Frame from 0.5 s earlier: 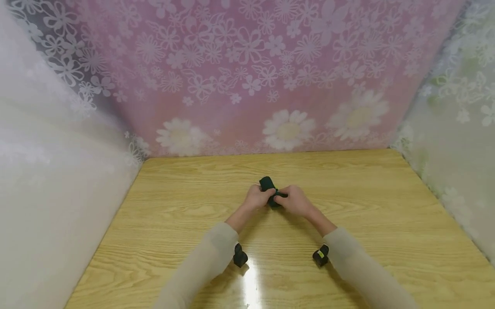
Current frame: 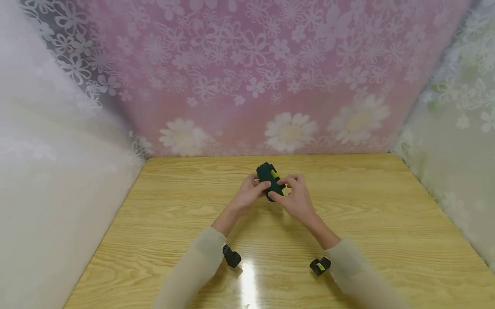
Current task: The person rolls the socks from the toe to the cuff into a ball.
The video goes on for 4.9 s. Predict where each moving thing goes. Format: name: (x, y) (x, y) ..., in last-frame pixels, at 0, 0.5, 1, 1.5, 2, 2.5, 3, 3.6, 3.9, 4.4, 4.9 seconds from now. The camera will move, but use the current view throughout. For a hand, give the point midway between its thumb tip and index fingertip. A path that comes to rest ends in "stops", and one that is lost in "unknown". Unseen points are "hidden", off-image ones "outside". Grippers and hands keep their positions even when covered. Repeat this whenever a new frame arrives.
dark green socks with yellow markings: (270, 181) (273, 182) (274, 182) (271, 181) (270, 181) (273, 185) (273, 187) (276, 191) (272, 188) (268, 179) (271, 189)
left hand: (273, 178) (274, 178) (272, 181) (277, 176) (274, 177) (276, 179) (280, 183) (283, 186) (276, 179) (268, 172) (272, 181)
right hand: (278, 189) (281, 184) (281, 185) (279, 188) (279, 190) (284, 190) (282, 181) (284, 181) (281, 184) (283, 186) (289, 193)

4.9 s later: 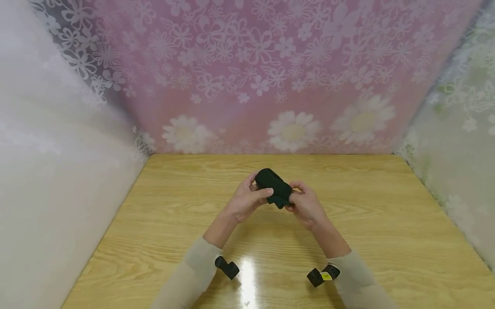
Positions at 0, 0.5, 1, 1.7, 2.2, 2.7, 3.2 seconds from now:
right hand: (292, 192) (290, 192) (287, 179) (286, 187) (288, 183) (285, 186) (288, 188)

